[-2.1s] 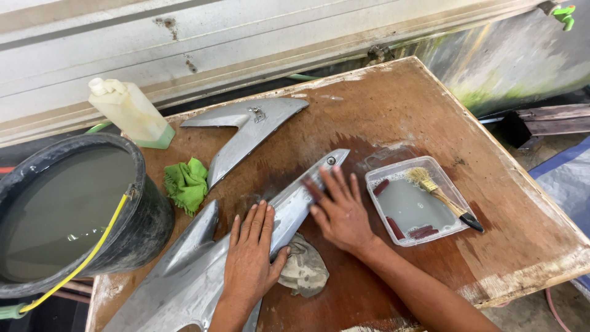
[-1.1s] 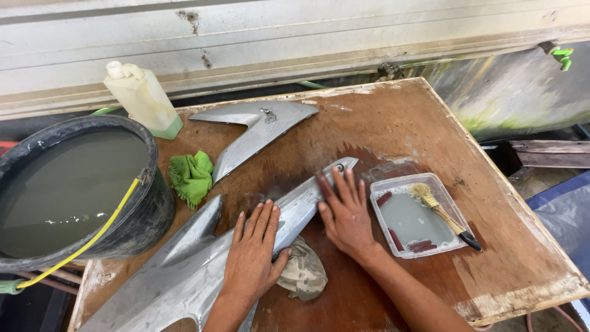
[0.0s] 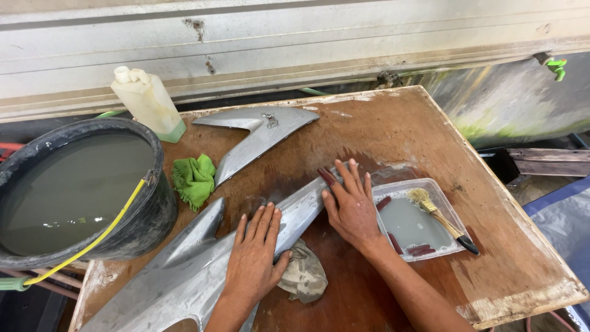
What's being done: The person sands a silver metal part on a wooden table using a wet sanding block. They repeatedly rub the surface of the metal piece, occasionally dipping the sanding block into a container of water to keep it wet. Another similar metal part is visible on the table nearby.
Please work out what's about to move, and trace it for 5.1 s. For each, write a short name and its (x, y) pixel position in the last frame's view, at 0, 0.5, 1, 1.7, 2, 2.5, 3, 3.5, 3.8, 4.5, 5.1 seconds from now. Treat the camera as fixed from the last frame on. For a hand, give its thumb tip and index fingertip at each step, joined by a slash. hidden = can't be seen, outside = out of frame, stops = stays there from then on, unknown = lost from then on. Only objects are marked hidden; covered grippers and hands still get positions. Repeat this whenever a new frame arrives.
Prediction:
dark red sanding block: (326, 176) (324, 170) (287, 189) (289, 190) (294, 187) (323, 168) (340, 159) (354, 155) (355, 155) (311, 176) (284, 194)
right hand: (325, 193)/(332, 191) (329, 180)/(332, 180) (295, 189)/(304, 196) (296, 188)/(301, 193) (301, 185)/(309, 192) (331, 166)/(334, 172) (347, 159)/(345, 164) (359, 159)/(363, 165) (360, 158)/(365, 172) (317, 183)/(323, 187) (292, 198)/(296, 200)

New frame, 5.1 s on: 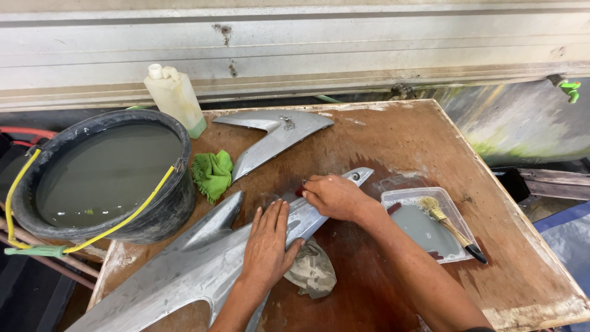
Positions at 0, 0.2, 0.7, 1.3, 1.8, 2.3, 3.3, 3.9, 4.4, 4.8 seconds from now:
dark red sanding block: (301, 190) (297, 193) (293, 194) (287, 198) (300, 192) (297, 193) (405, 194) (413, 216) (416, 208) (378, 166)
long silver fairing panel: (225, 261) (226, 261) (227, 261) (227, 262) (228, 262) (225, 262) (228, 259) (236, 254) stops
left hand: (301, 242)/(285, 204) (301, 242)/(280, 201) (301, 241)/(278, 200) (302, 242)/(277, 200) (303, 242)/(278, 200) (307, 238)/(286, 201) (313, 214)/(306, 191) (426, 244)/(407, 228) (415, 236)/(404, 218) (359, 197)/(353, 166)
right hand: (309, 194)/(312, 197) (306, 193)/(311, 200) (303, 195)/(306, 199) (295, 204)/(300, 207) (308, 194)/(312, 199) (306, 196)/(310, 200) (407, 208)/(417, 222) (414, 233)/(412, 227) (426, 225)/(428, 227) (386, 178)/(393, 184)

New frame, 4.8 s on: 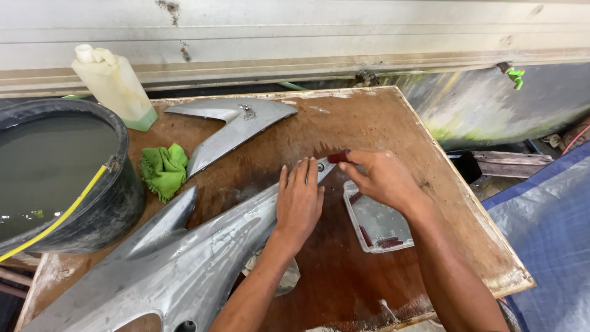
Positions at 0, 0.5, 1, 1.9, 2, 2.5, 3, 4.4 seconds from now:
dark red sanding block: (337, 158) (301, 163) (362, 182) (401, 197) (403, 197) (401, 184) (413, 180) (344, 146)
wooden paintbrush with black tip: (412, 213) (412, 213) (412, 213) (412, 213) (412, 213) (402, 202) (406, 197) (333, 163)
long silver fairing panel: (189, 258) (185, 262) (186, 265) (191, 258) (191, 258) (191, 258) (191, 258) (168, 272)
left hand: (321, 189)/(314, 158) (298, 202)/(286, 176) (298, 206)/(287, 176) (366, 218)/(367, 201) (376, 228)/(371, 215) (387, 217)/(386, 201) (374, 208)/(371, 188) (257, 248)/(234, 201)
right hand: (345, 169)/(353, 175) (309, 173)/(320, 179) (364, 192)/(375, 196) (410, 220)/(411, 206) (412, 214)/(412, 206) (398, 203)/(401, 191) (401, 190)/(406, 190) (335, 154)/(337, 154)

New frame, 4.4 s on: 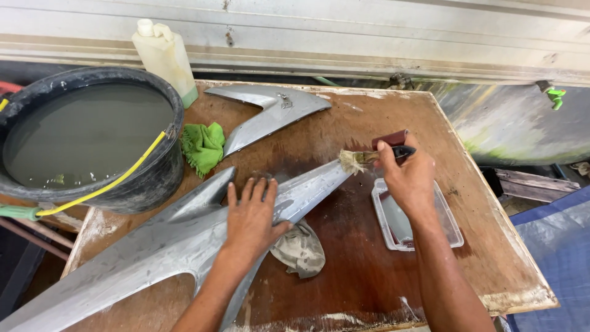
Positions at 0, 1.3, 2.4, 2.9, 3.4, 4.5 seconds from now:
dark red sanding block: (390, 140) (424, 138) (446, 236) (364, 191) (351, 165) (329, 172)
wooden paintbrush with black tip: (376, 156) (406, 151) (426, 227) stops
long silver fairing panel: (207, 238) (217, 235) (220, 237) (224, 232) (226, 231) (214, 233)
left hand: (289, 228)/(273, 182) (305, 218)/(297, 176) (298, 209)/(290, 178) (300, 189)/(299, 170) (322, 204)/(312, 169) (291, 206)/(267, 189)
right hand: (379, 147)/(381, 148) (411, 143)/(414, 147) (435, 269)/(430, 231) (360, 198)/(358, 202) (348, 174)/(345, 170) (324, 186)/(327, 176)

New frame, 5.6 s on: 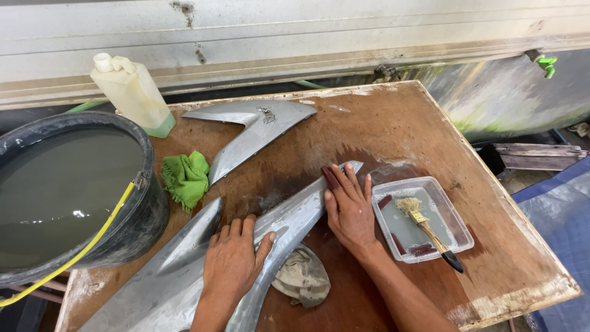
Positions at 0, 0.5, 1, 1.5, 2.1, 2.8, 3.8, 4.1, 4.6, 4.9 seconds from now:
dark red sanding block: (330, 178) (309, 196) (305, 200) (291, 206) (282, 215) (298, 204) (314, 187) (311, 192) (318, 190) (312, 191)
long silver fairing panel: (198, 278) (201, 279) (191, 285) (171, 297) (170, 297) (180, 291) (194, 275) stops
left hand: (272, 233)/(249, 221) (271, 234)/(250, 215) (257, 243)/(245, 221) (236, 257)/(218, 237) (235, 258)/(216, 240) (243, 261)/(217, 236) (248, 261)/(240, 228) (268, 268)/(238, 228) (275, 281)/(239, 227) (274, 285)/(238, 227)
right hand: (328, 194)/(330, 191) (307, 214)/(306, 192) (302, 218)/(304, 197) (286, 229)/(290, 213) (280, 238)/(282, 219) (292, 223)/(295, 202) (308, 207)/(313, 187) (306, 210)/(307, 187) (311, 209)/(314, 184) (305, 212)/(310, 187)

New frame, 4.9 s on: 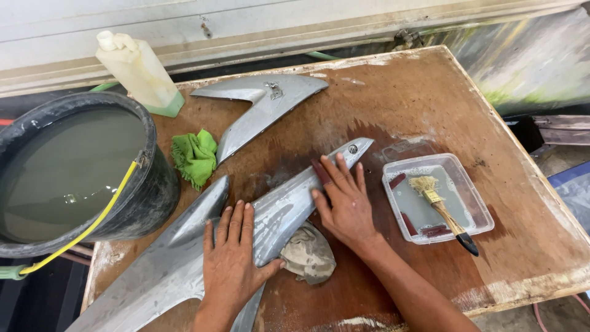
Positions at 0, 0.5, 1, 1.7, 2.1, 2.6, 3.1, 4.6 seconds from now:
dark red sanding block: (321, 172) (298, 193) (295, 194) (327, 168) (340, 157) (323, 171) (314, 183) (334, 174)
left hand: (284, 264)/(247, 207) (284, 262)/(246, 209) (285, 263)/(246, 210) (285, 263)/(246, 209) (286, 262)/(247, 209) (282, 233)/(262, 199) (295, 242)/(264, 194) (296, 239)/(263, 194)
right hand: (314, 193)/(319, 167) (297, 214)/(296, 191) (292, 215)/(293, 190) (318, 188)/(325, 165) (333, 175)/(341, 177) (317, 190)/(319, 172) (311, 208)/(312, 179) (332, 195)/(334, 163)

